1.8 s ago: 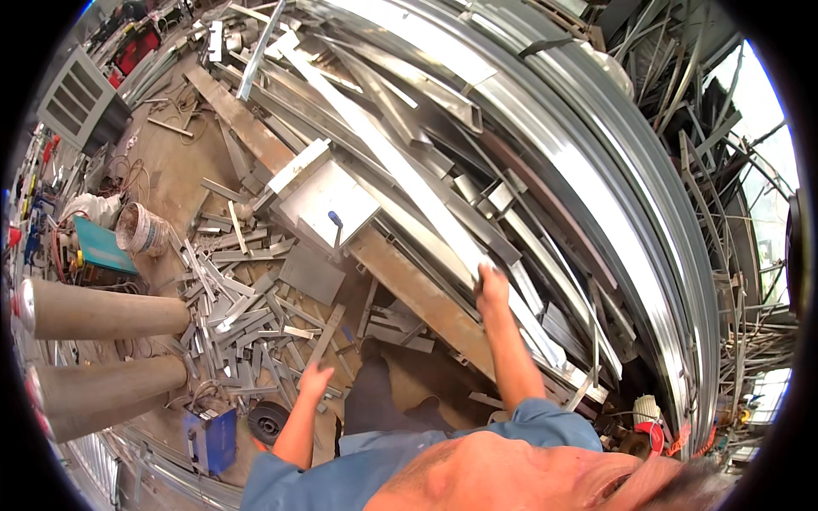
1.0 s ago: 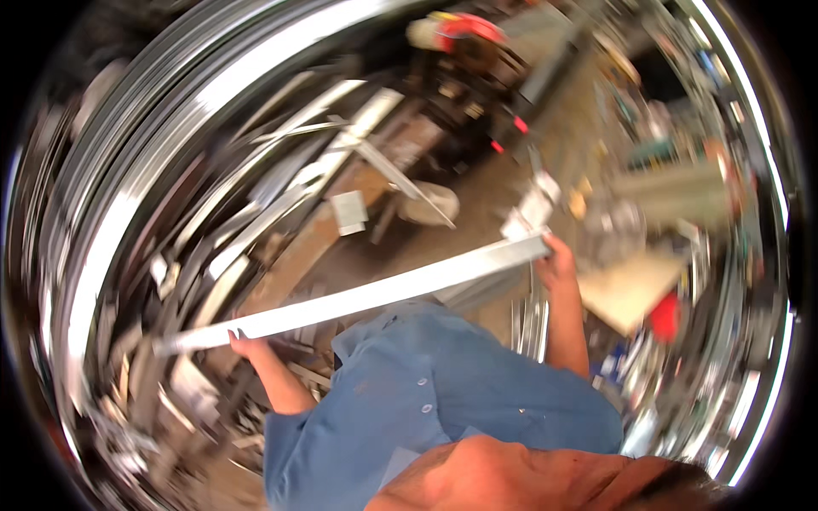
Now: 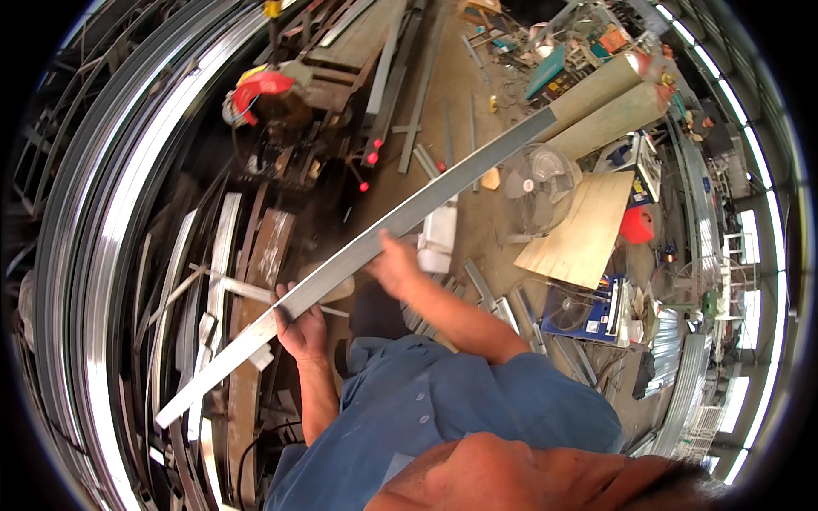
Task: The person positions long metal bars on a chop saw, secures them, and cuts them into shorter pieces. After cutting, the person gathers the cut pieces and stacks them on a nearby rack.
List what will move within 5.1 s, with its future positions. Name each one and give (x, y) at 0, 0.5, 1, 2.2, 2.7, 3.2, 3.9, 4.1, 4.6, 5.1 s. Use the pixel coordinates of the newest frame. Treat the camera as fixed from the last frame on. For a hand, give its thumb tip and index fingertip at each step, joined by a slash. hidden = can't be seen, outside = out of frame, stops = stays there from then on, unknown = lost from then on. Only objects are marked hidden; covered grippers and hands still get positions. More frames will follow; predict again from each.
long silver rectangular metal bar: (351, 258) (365, 151) (343, 129) (307, 150) (300, 155) (292, 166) (291, 167) (293, 164) (293, 162) (298, 158)
left hand: (275, 310)/(273, 293) (253, 239)/(264, 225) (275, 209)/(278, 202) (281, 229)/(279, 235) (285, 218)/(289, 216) (285, 197)/(287, 198) (280, 202)/(278, 201) (281, 195)/(269, 197) (283, 191)/(275, 196) (283, 195)/(281, 197)
right hand: (384, 230)/(371, 233) (404, 106)/(389, 117) (370, 78)/(365, 87) (333, 72)/(336, 78) (339, 76)/(346, 74) (335, 87)/(322, 82) (335, 92)/(322, 87) (334, 92)/(322, 87) (333, 85)/(326, 84) (321, 93)/(317, 91)

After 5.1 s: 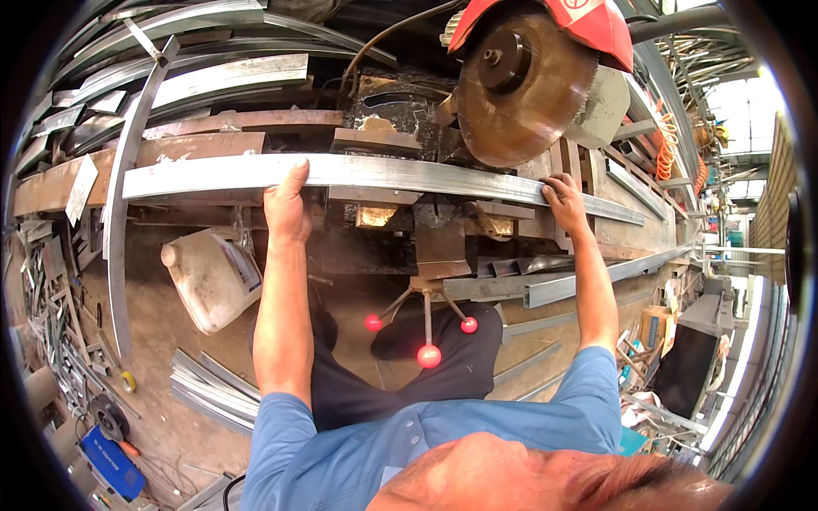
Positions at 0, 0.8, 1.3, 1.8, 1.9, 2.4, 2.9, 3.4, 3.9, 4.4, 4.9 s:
long silver rectangular metal bar: (403, 175) (382, 163) (407, 170) (397, 163) (414, 166) (401, 160) (407, 168) (412, 167) (408, 166) (382, 169) (384, 165)
left hand: (303, 162)/(303, 159) (300, 148)/(305, 161) (288, 147)/(294, 156) (324, 146)/(330, 161) (341, 152)/(343, 173) (122, 199)/(132, 151) (135, 219)/(137, 158) (122, 222)/(125, 196) (122, 213)/(121, 208) (240, 138)/(231, 118) (239, 131)/(233, 123)
right hand: (545, 189)/(545, 180) (547, 206)/(551, 185) (538, 207)/(542, 184) (554, 206)/(554, 184) (561, 208)/(561, 185) (557, 210)/(560, 187) (560, 213)/(562, 190) (560, 214)/(562, 191) (559, 213)/(560, 190) (539, 204)/(543, 181) (541, 207)/(544, 184)

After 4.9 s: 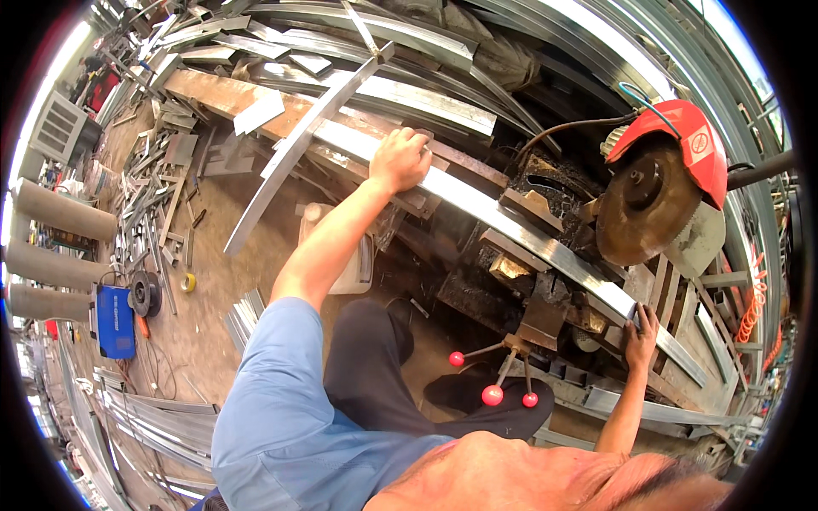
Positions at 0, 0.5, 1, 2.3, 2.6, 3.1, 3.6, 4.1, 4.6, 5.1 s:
long silver rectangular metal bar: (527, 235) (523, 234) (535, 249) (545, 248) stops
three-spoke vise handle with red knobs: (507, 358) (507, 358) (507, 358) (503, 351) (492, 349) (504, 354) (497, 351) (508, 357) (504, 354) (490, 346)
left hand: (428, 151)/(426, 142) (423, 145)/(424, 141) (416, 145)/(416, 142) (411, 138)/(408, 136) (416, 138)/(412, 137) (412, 140)/(410, 137) (416, 141)/(416, 137) (418, 142)/(419, 142) (412, 144)/(413, 139) (410, 144)/(410, 137)
right hand: (630, 326)/(640, 306) (631, 330)/(643, 308) (627, 326)/(640, 308) (527, 393)/(519, 377) (489, 373)/(499, 370) (532, 399)/(518, 408) (477, 367)/(482, 371) (441, 351)/(432, 354) (502, 358)/(510, 356) (495, 349)/(491, 356)

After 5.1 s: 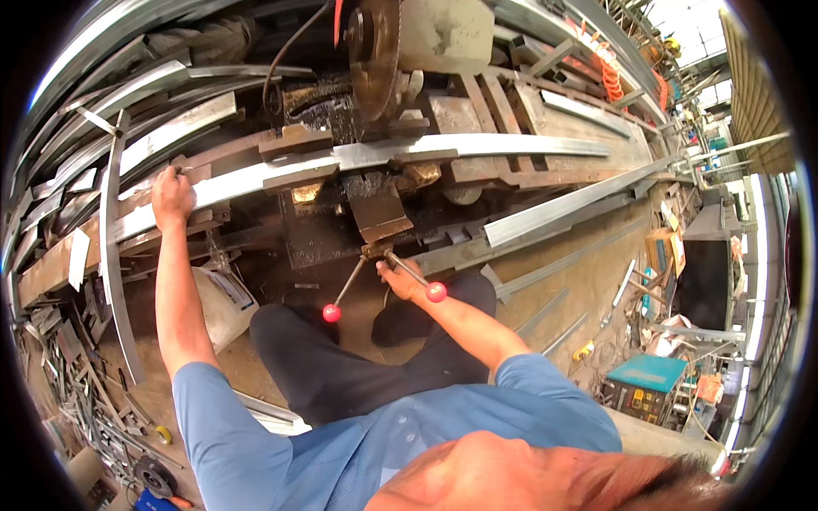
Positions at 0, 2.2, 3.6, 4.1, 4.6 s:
chop saw head with red guard and lever: (403, 38) (405, 90) (399, 101) (385, 92) (372, 84)

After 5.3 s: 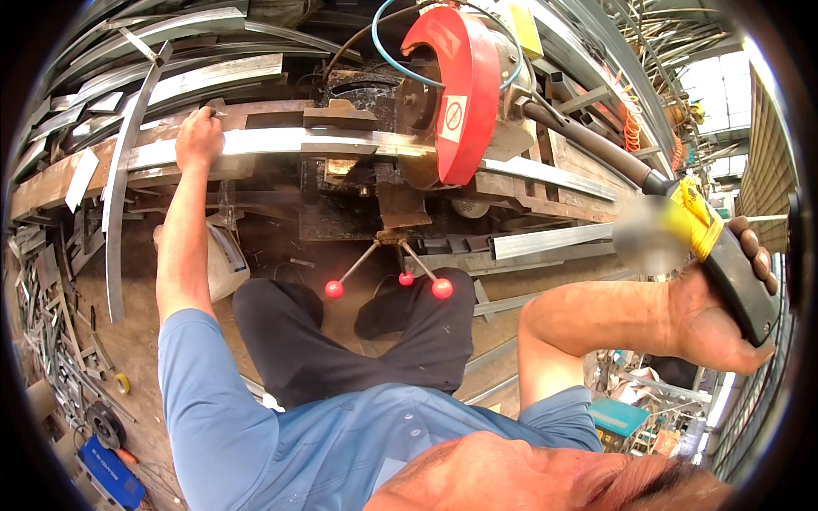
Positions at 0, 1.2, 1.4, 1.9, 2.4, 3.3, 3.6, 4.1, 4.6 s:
right hand: (760, 350)/(769, 277) (759, 357)/(769, 279) (759, 357)/(769, 277) (757, 357)/(767, 282) (757, 359)/(765, 285) (753, 361)/(761, 291) (753, 364)/(761, 292) (744, 370)/(752, 300) (742, 374)/(754, 303)

